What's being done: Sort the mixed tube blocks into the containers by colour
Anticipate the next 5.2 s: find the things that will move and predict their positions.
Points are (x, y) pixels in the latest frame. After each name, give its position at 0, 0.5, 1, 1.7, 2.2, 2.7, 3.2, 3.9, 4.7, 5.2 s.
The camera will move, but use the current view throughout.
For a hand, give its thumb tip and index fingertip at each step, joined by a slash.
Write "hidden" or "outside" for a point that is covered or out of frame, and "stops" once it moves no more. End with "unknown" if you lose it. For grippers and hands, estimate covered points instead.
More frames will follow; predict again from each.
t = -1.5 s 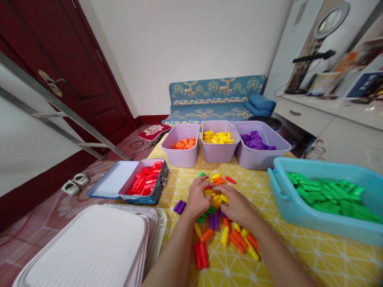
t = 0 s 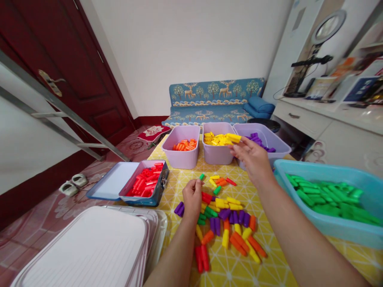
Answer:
bunch of yellow tube blocks: (222, 203) (222, 196) (221, 188) (221, 189) hidden hidden hidden hidden hidden hidden
bunch of yellow tube blocks: hidden hidden (212, 184) (203, 177) (202, 177) (221, 184) (239, 184) (232, 185) (230, 186) (226, 187)
left hand: (200, 180)/(204, 185) (205, 181)/(209, 189) (215, 188)/(214, 181) (205, 182)/(200, 174) (202, 181)/(199, 175) (209, 184)/(210, 179) (214, 188)/(225, 177) (212, 187)/(214, 185) (208, 192)/(220, 185) (217, 194)/(216, 190)

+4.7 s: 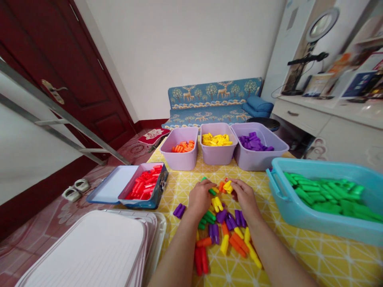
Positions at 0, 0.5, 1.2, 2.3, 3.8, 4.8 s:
pile of mixed tube blocks: (220, 222) (220, 222) (220, 222) (220, 222) (220, 222) (211, 218)
bunch of yellow tube blocks: (228, 187) (224, 188) (222, 187) (218, 191) hidden hidden
left hand: (207, 193)/(218, 185) (216, 195)/(214, 190) (215, 190)/(222, 180) (204, 184)/(210, 180) (203, 185)/(208, 180) (204, 210)/(191, 190)
right hand: (230, 183)/(228, 181) (227, 183)/(226, 182) (219, 190)/(217, 178) (215, 195)/(211, 188) (218, 125)/(216, 128) (227, 196)/(230, 180)

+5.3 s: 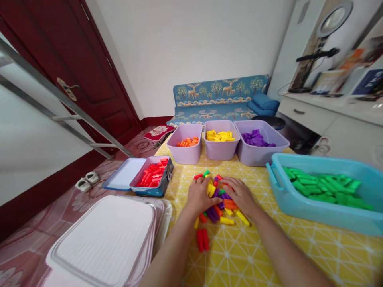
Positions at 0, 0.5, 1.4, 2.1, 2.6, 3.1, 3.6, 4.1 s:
pair of red tube blocks: hidden hidden (222, 188) (227, 183) (224, 182) (163, 163) hidden hidden
pair of red tube blocks: (198, 177) (195, 174) (195, 174) (195, 174) (195, 174) (195, 174) (198, 176) (178, 160)
left hand: (221, 200)/(213, 178) (214, 177)/(215, 177) (211, 181)/(217, 175) (227, 190)/(227, 175) (225, 184)/(225, 181) (164, 166)/(163, 160) (196, 180)/(200, 174) (177, 162)/(176, 160)
right hand: (225, 187)/(220, 182) (224, 188)/(221, 177) (225, 191)/(218, 186) (228, 183)/(229, 171) (227, 184)/(229, 170) (227, 184)/(230, 171) (227, 183)/(229, 171) (227, 184)/(227, 173)

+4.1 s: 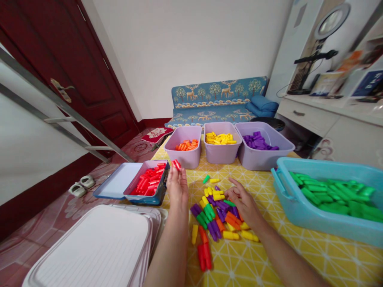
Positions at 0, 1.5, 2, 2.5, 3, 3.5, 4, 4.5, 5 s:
bunch of purple tube blocks: hidden hidden (220, 206) (228, 193) (227, 200) (228, 198) (230, 192) (246, 174) hidden
left hand: (175, 167)/(174, 166) (214, 184)/(216, 188) (212, 181)/(216, 190) (214, 182)/(220, 188) (213, 180)/(217, 192) (215, 183)/(218, 187) (213, 181)/(217, 186) stops
right hand: (230, 192)/(228, 179) (220, 203)/(216, 191) (220, 211)/(213, 190) (223, 194)/(222, 183) (217, 207)/(214, 186) (230, 202)/(227, 196) (228, 194)/(226, 193) (241, 178)/(240, 172) unknown

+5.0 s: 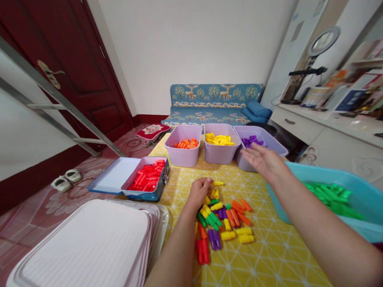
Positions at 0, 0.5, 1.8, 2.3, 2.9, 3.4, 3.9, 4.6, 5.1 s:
pile of mixed tube blocks: (218, 216) (218, 217) (215, 210) (215, 211) (215, 211) (216, 212) (216, 212) (224, 201) (224, 208)
bunch of yellow tube blocks: (215, 191) (215, 191) (210, 187) (211, 185) (219, 186) (221, 184) (233, 142) hidden hidden
green tube block: hidden hidden hidden hidden hidden hidden (215, 195) (225, 185) (233, 165)
left hand: (210, 178)/(214, 182) (216, 184)/(218, 179) (215, 187)/(215, 179) (216, 182)/(214, 179) (217, 181)/(220, 178) (211, 175)/(214, 175) (203, 171)/(210, 175) (190, 168)/(201, 169) (220, 193)/(223, 179)

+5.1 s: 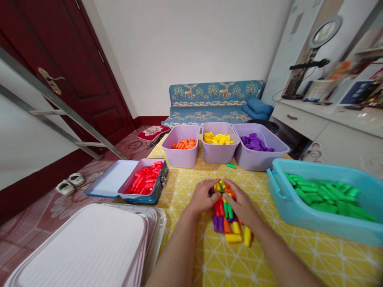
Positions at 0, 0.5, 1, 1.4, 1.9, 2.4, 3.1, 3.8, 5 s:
bunch of yellow tube blocks: hidden hidden (215, 191) (211, 187) (213, 186) (209, 184) (222, 187) (230, 184) hidden
pair of green tube blocks: (228, 210) (228, 210) (228, 210) (221, 196) (224, 191) (221, 196) (222, 199) (224, 197) (229, 180)
left hand: (219, 195)/(222, 180) (214, 185)/(213, 187) (218, 195)/(220, 184) (218, 191)/(214, 183) (218, 186)/(213, 186) (208, 177)/(203, 180) (218, 186)/(218, 183) (222, 196)/(223, 183) (220, 201)/(225, 195)
right hand: (227, 194)/(223, 180) (227, 202)/(221, 186) (225, 195)/(220, 186) (221, 202)/(219, 188) (227, 194)/(225, 191) (227, 194)/(225, 190) (226, 194)/(223, 187) (238, 187)/(237, 184) (236, 184)/(233, 179)

